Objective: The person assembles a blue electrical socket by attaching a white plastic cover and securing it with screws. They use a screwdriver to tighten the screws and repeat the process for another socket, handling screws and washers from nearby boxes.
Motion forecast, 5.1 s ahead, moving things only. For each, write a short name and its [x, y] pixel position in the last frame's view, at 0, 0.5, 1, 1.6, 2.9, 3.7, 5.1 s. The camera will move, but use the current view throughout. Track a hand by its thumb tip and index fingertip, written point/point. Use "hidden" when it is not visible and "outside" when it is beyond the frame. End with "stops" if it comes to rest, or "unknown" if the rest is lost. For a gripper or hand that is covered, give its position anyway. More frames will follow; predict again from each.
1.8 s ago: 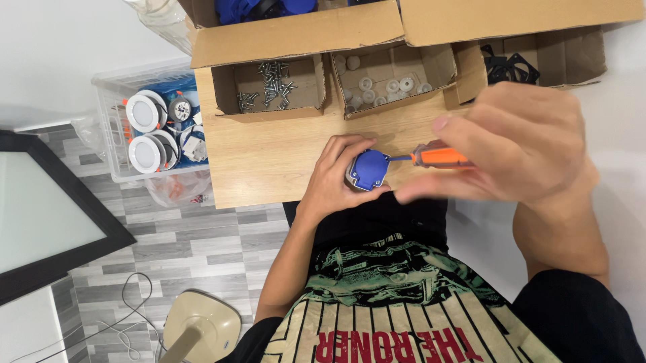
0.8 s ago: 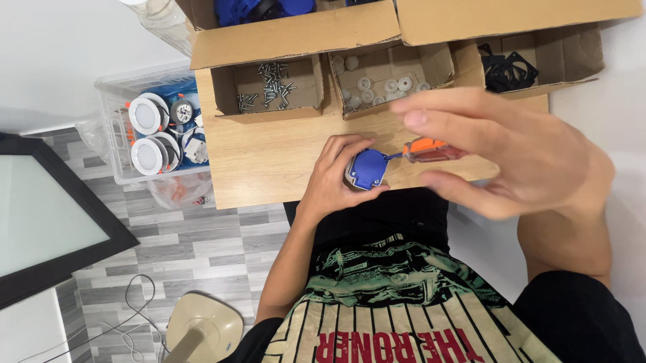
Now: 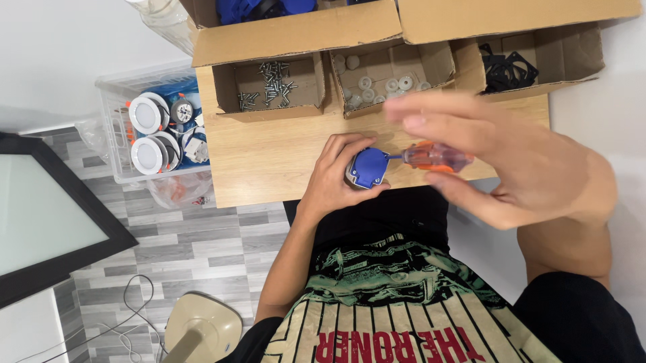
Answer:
orange-handled screwdriver: [422, 155] [418, 153] [424, 145] [481, 127] [451, 142] stops
assembled blue and white socket: [367, 168] [367, 170] [368, 170] [368, 167] [356, 167] [380, 186] [378, 189]
left hand: [389, 187]/[375, 140] [389, 188]/[375, 142] [390, 187]/[376, 146] [385, 181]/[386, 159] [362, 183]/[352, 147] [375, 232]/[358, 151] [385, 215]/[376, 177]
right hand: [433, 175]/[410, 128] [400, 181]/[417, 118] [407, 163]/[401, 143] [452, 147]/[460, 111] [402, 147]/[409, 124] [391, 208]/[397, 157] [396, 200]/[383, 157]

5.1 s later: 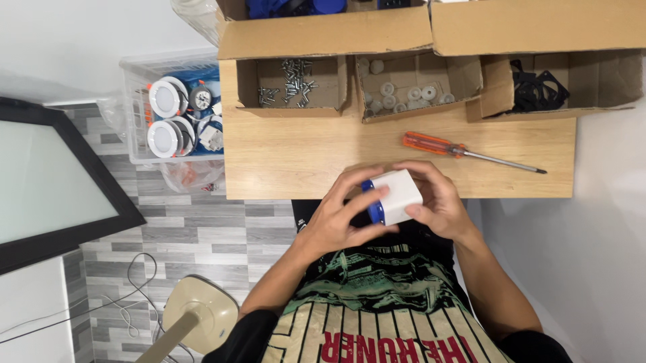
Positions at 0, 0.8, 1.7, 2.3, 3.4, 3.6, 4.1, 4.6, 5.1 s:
assembled blue and white socket: [392, 198] [381, 200] [369, 200] [308, 197] [211, 120] stops
blue socket with flip lid: hidden hidden hidden hidden hidden hidden outside outside [342, 204]
left hand: [397, 225]/[392, 187] [385, 231]/[366, 169] [369, 216]/[361, 172] [306, 219]/[290, 187] [127, 40]/[115, 35] outside outside [259, 3]/outside [348, 225]/[318, 179]
right hand: [409, 211]/[400, 165] [405, 208]/[386, 170] [374, 223]/[375, 175] [372, 213]/[381, 159] [369, 192]/[368, 183] [370, 192]/[369, 185] [381, 196]/[380, 193] [386, 195]/[385, 193] [390, 195]/[387, 192]

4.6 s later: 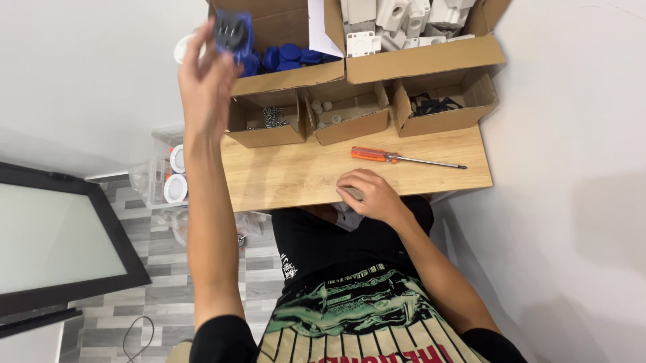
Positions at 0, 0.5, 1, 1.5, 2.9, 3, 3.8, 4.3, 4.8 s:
blue socket with flip lid: [232, 35] [302, 195] [327, 185] [337, 176] [338, 174] [335, 168] [335, 168] [338, 169] [339, 171]
black rubber gasket: hidden hidden hidden hidden [446, 133] [394, 145] [337, 172] stops
left hand: [231, 57]/[215, 27] [308, 214]/[284, 178] [340, 206]/[326, 173] [350, 196]/[338, 166] [351, 199]/[334, 164] [342, 192]/[327, 162] [328, 179]/[329, 179] [331, 175]/[335, 173] [333, 178]/[336, 175]
right hand: [338, 190]/[338, 189] [341, 190]/[338, 186] [428, 131]/[426, 118] [434, 110]/[442, 101] [459, 131]/[454, 138] [418, 152]/[412, 156] [348, 180]/[345, 179] [349, 173]/[343, 171] [350, 175]/[345, 173]

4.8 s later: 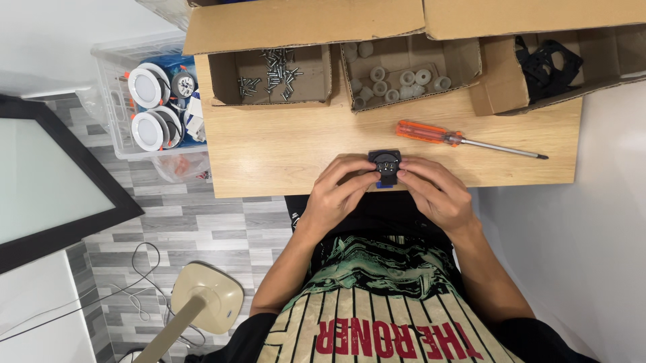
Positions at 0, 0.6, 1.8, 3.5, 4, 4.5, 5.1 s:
blue socket with flip lid: [386, 167] [388, 169] [388, 168] [374, 177] [369, 183] [335, 196] [351, 204]
black rubber gasket: [385, 167] [388, 168] [388, 168] [376, 176] [372, 181] [334, 197] [348, 204]
white plastic socket housing: hidden hidden hidden hidden hidden [387, 159] [375, 173]
left hand: [376, 175]/[382, 175] [378, 176]/[384, 176] [391, 198]/[383, 179] [378, 196]/[362, 162] [381, 205]/[360, 175] [355, 213]/[323, 173] [367, 229]/[341, 175]

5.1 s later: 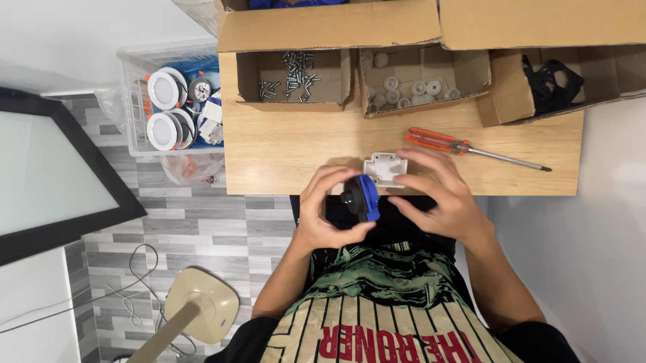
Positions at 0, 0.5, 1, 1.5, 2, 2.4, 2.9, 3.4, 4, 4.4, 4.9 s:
blue socket with flip lid: [361, 198] [399, 199] [385, 174] [387, 172] [388, 170] [387, 170] [391, 171] [391, 172] [390, 176] [387, 164] [378, 171]
black rubber gasket: [358, 198] [392, 197] hidden hidden hidden hidden hidden hidden hidden hidden hidden
white plastic socket housing: [386, 169] [384, 169] [374, 173] [374, 173] [381, 168] [385, 166] [389, 170] [391, 173] [389, 184] [389, 166] [382, 171]
small white plastic cap: hidden hidden hidden hidden hidden hidden hidden hidden [396, 81] [431, 151] [460, 184]
left hand: [375, 223]/[353, 169] [382, 218]/[367, 164] [385, 189]/[373, 144] [385, 190]/[374, 145] [385, 183]/[388, 155] [385, 182]/[389, 157] [403, 196]/[398, 156] [370, 197]/[376, 156] [393, 189]/[412, 178] [395, 183]/[399, 184] [388, 192]/[395, 164]
right hand: [392, 194]/[391, 181] [396, 211]/[401, 187] [388, 187]/[377, 169] [387, 187]/[377, 168] [384, 188]/[384, 165] [387, 185]/[385, 164] [405, 143]/[404, 108] [392, 81]/[389, 92] [395, 92]/[389, 82] [425, 162]/[425, 144] [450, 193]/[467, 179]

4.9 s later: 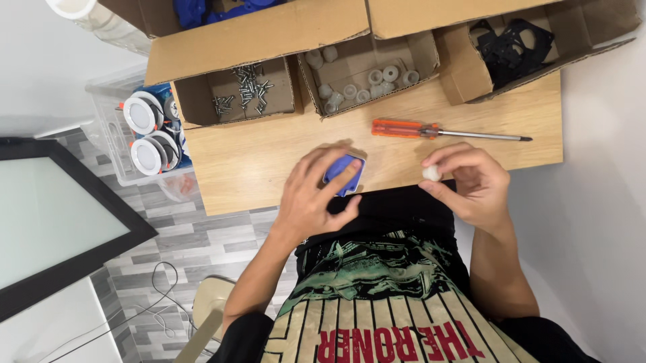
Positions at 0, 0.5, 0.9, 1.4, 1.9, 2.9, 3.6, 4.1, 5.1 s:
orange-handled screwdriver: [444, 132] [444, 132] [444, 132] [444, 132] [444, 132] [444, 132] [472, 138] [315, 89] [425, 91]
blue socket with flip lid: [344, 173] [337, 186] [337, 184] [344, 190] [355, 209] [342, 194] [352, 176] stops
white plastic socket housing: [347, 174] [337, 181] [339, 178] [349, 184] [358, 189] [351, 181] [351, 173] [345, 177] [346, 182]
small white plastic cap: [432, 173] [408, 167] [377, 180] [373, 186] [384, 189] [373, 181] hidden hidden hidden
left hand: [359, 193]/[360, 165] [354, 206]/[334, 165] [357, 195]/[337, 165] [369, 200]/[343, 170] [371, 215]/[353, 201] [367, 199]/[339, 178] [372, 189]/[344, 167] [367, 185]/[343, 164] [324, 192]/[303, 161]
right hand: [423, 184]/[438, 168] [406, 176]/[407, 161] [377, 185]/[374, 179] [372, 189]/[369, 184] [381, 193]/[381, 184] [381, 178]/[382, 168] [456, 143]/[478, 121] [327, 110]/[341, 90] [461, 103]/[519, 86]

